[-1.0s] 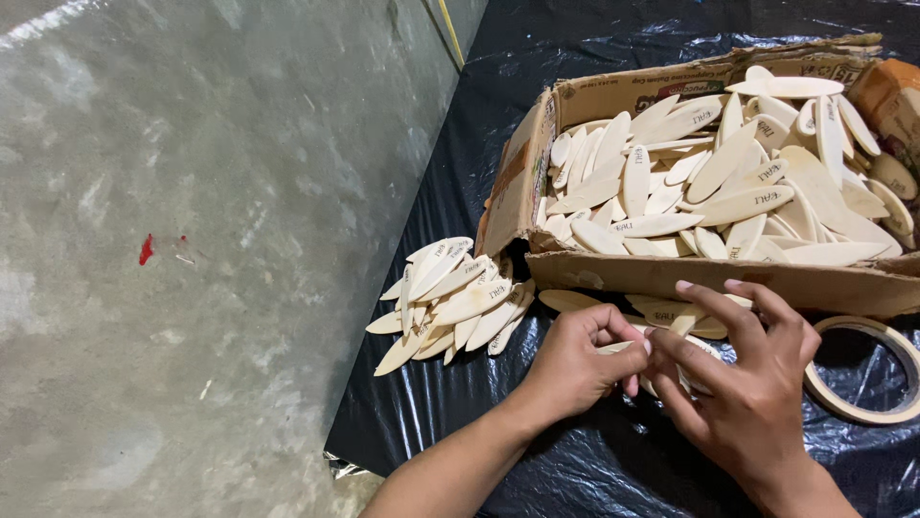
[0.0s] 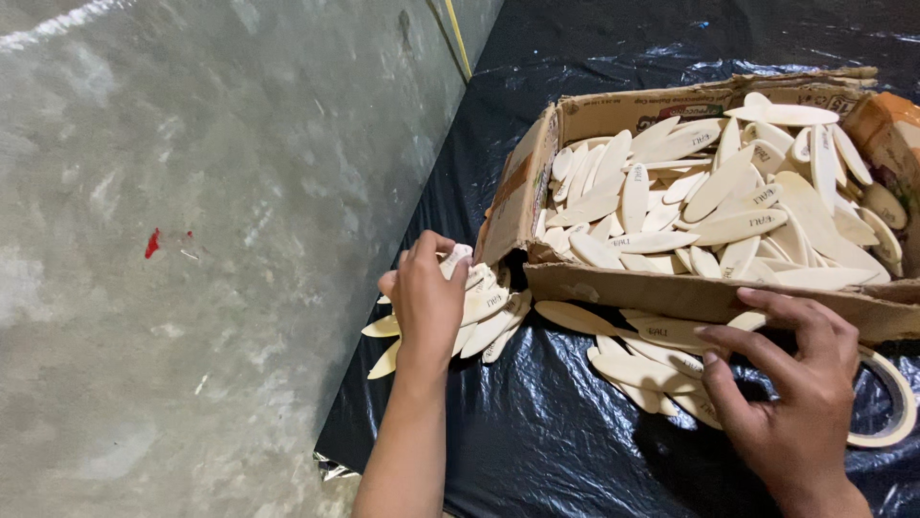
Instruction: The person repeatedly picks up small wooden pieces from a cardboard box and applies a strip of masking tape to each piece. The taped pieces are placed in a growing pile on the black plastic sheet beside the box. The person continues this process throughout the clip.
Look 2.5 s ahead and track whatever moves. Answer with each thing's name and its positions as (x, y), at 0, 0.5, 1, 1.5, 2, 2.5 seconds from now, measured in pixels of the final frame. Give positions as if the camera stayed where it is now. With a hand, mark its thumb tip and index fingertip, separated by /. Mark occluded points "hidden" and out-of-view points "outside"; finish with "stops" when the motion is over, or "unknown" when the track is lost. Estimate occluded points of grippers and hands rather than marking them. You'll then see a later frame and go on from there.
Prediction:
small oval wooden piece: (453, 263) (440, 278) stops
small oval wooden piece: (640, 371) (640, 371) (643, 370) (637, 333) (639, 335) (645, 336)
strip of masking tape: (716, 350) (710, 351) (706, 353) (699, 364) (661, 353) (655, 355)
left hand: (465, 262)/(454, 252) (626, 346)/(624, 335) (635, 390)/(635, 355) (619, 331)/(626, 329) (652, 360)/(656, 337) (644, 348)/(636, 345)
right hand: (713, 347)/(705, 336) (708, 352)/(696, 337) (705, 352)/(694, 340) (680, 378)/(681, 335) (647, 384)/(661, 317) (647, 381)/(656, 327)

